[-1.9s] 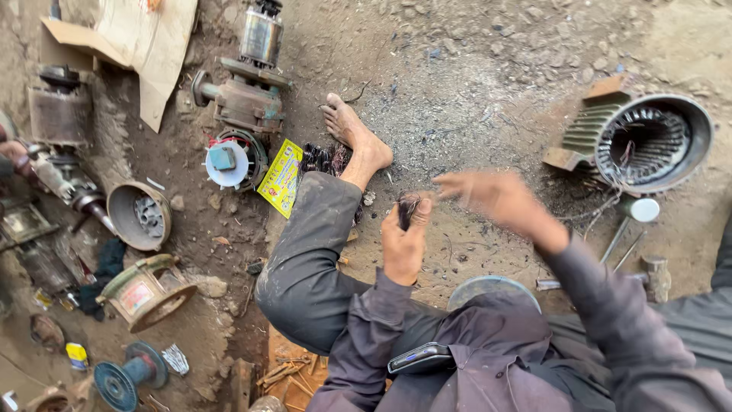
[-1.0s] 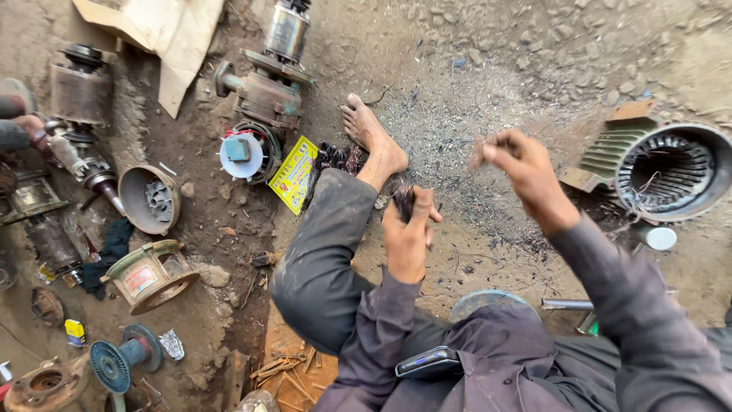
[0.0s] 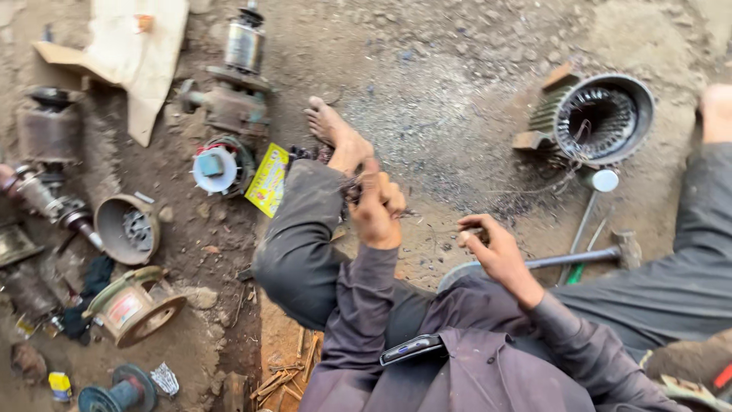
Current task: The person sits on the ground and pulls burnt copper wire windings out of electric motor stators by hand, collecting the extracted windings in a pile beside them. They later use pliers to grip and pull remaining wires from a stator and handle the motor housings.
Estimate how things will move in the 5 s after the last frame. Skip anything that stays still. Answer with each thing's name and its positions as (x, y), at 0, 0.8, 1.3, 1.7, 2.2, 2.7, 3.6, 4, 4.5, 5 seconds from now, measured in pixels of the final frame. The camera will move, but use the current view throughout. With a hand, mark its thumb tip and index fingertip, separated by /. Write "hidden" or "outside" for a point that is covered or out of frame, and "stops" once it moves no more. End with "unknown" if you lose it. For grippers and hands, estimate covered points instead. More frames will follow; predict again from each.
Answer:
bundle of burnt copper wire: (368, 195) (363, 195) (364, 193) (366, 194) (449, 180) (424, 178) (451, 178) (429, 166) (384, 175) (418, 183)
left hand: (369, 167)/(376, 196) (357, 168)/(369, 201) (364, 166)/(373, 202) (371, 168)/(382, 191) (481, 189)/(471, 173) (435, 164)/(438, 182) (458, 176)/(460, 188) (419, 163)/(445, 165) (378, 155)/(393, 169) (418, 162)/(433, 178)
right hand: (466, 236)/(462, 224) (506, 200)/(540, 179) (510, 204)/(525, 194) (505, 221)/(506, 220) (473, 193)/(471, 182) (483, 207)/(515, 152) (484, 172)/(481, 145) (432, 187)/(432, 157) (455, 236)/(442, 245) (430, 170)/(443, 161)

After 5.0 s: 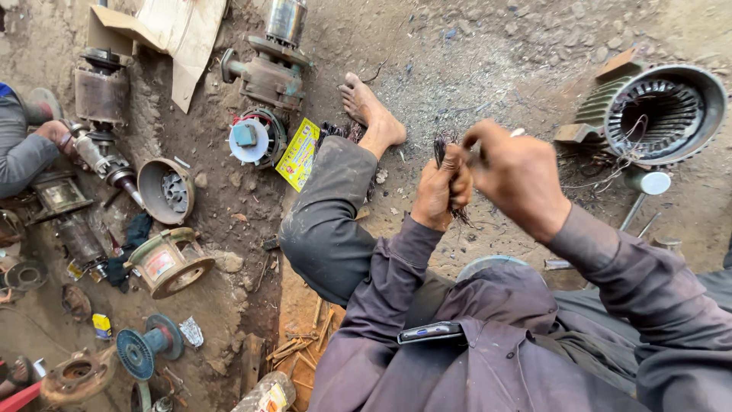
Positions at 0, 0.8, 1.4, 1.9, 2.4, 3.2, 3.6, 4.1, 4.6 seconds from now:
bundle of burnt copper wire: (446, 169) (430, 168) (433, 175) (429, 169) (422, 170) stops
left hand: (448, 148)/(462, 165) (420, 172)/(445, 159) (456, 172)/(441, 167) (444, 159)/(439, 161) (429, 154)/(438, 158) (423, 148)/(436, 156) (428, 148)/(440, 155) stops
right hand: (460, 157)/(475, 149) (422, 163)/(470, 108) (611, 221)/(618, 211) (610, 222)/(617, 227) (598, 234)/(619, 231) (583, 240)/(606, 240) (585, 239)/(598, 239) (602, 215)/(617, 202) (576, 247)/(605, 245)

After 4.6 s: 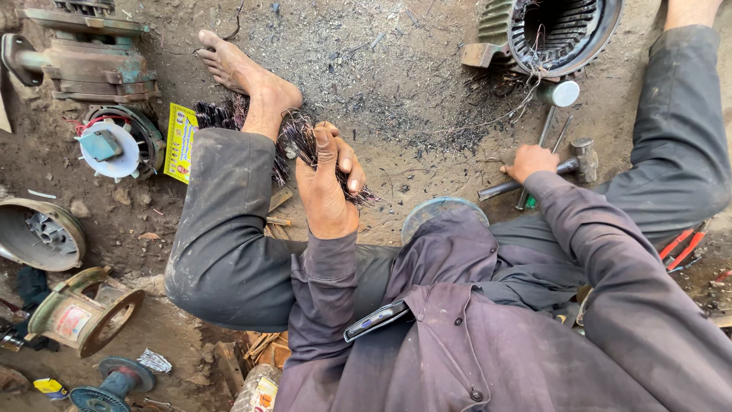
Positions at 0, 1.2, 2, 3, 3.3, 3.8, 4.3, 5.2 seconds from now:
bundle of burnt copper wire: (313, 153) (317, 155) (314, 156) (385, 146) (368, 151) (267, 174) (283, 180) (257, 221)
left hand: (317, 134)/(336, 131) (321, 137)/(341, 135) (314, 139)/(338, 136) (414, 167)/(405, 144) (383, 141)/(391, 139) (253, 155)/(279, 155) (259, 157)/(294, 180) (219, 200)/(261, 221)
right hand: (496, 168)/(521, 158) (470, 168)/(474, 163) (396, 177)/(392, 168) (425, 145)/(424, 137) (393, 154)/(396, 146) (395, 193)/(391, 179) (493, 131)/(491, 127) (479, 151)/(495, 143)

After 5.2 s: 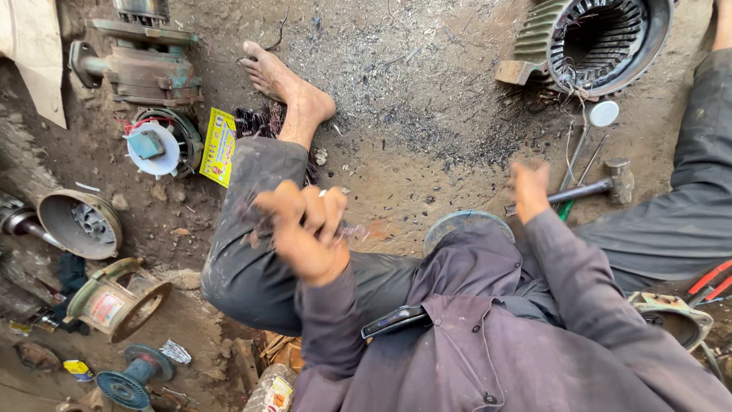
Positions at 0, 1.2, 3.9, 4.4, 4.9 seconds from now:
bundle of burnt copper wire: (292, 223) (232, 262) (252, 292) (247, 288) (253, 250)
left hand: (258, 201)/(295, 223) (176, 271)/(237, 273) (223, 321)/(259, 310) (197, 309)/(255, 304) (220, 252)/(269, 262)
right hand: (512, 163)/(528, 156) (388, 159)/(377, 147) (437, 49)/(453, 23) (466, 138)/(460, 119) (392, 162)/(409, 117)

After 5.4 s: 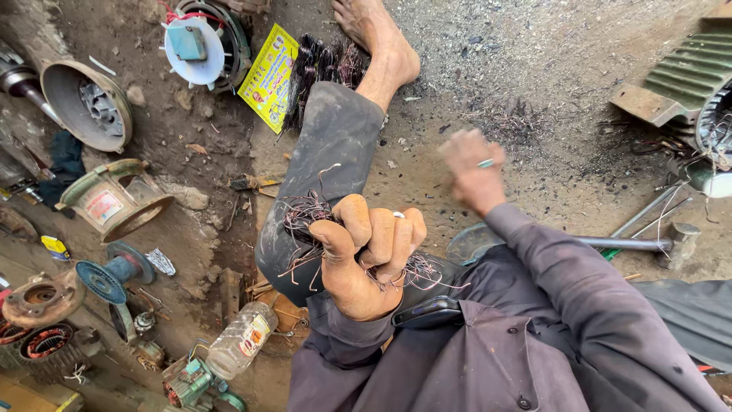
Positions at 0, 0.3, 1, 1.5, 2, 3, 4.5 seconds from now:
bundle of burnt copper wire: (337, 235) (341, 233) (347, 232) (365, 212) (439, 140) (399, 154) (413, 160)
left hand: (311, 230)/(355, 251) (315, 227)/(357, 249) (325, 225)/(363, 247) (352, 191)/(379, 219) (481, 139)/(464, 147) (448, 139)/(423, 167) (453, 144)/(441, 172)
right hand: (459, 173)/(449, 146) (470, 143)/(463, 139) (472, 130)/(504, 107) (475, 112)/(498, 109) (547, 117)/(546, 114) (509, 138)/(515, 115) (514, 120)/(538, 105)

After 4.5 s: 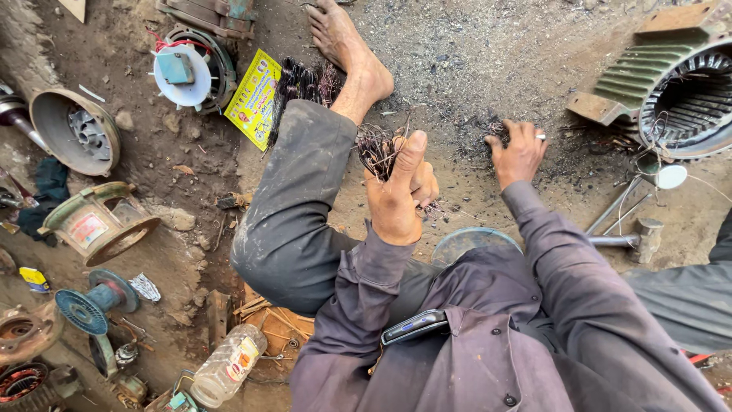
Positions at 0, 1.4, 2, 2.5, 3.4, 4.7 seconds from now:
bundle of burnt copper wire: (384, 158) (393, 142) (380, 125) (456, 118) (531, 182) (458, 154)
left hand: (419, 141)/(411, 168) (421, 129)/(418, 142) (391, 121)/(400, 131) (483, 115)/(484, 116) (562, 213)/(583, 191) (468, 116)/(464, 158)
right hand: (483, 130)/(503, 115) (477, 106)/(480, 102) (429, 219)/(432, 184) (495, 195)/(553, 131) (531, 135)/(532, 137) (560, 237)/(555, 154)

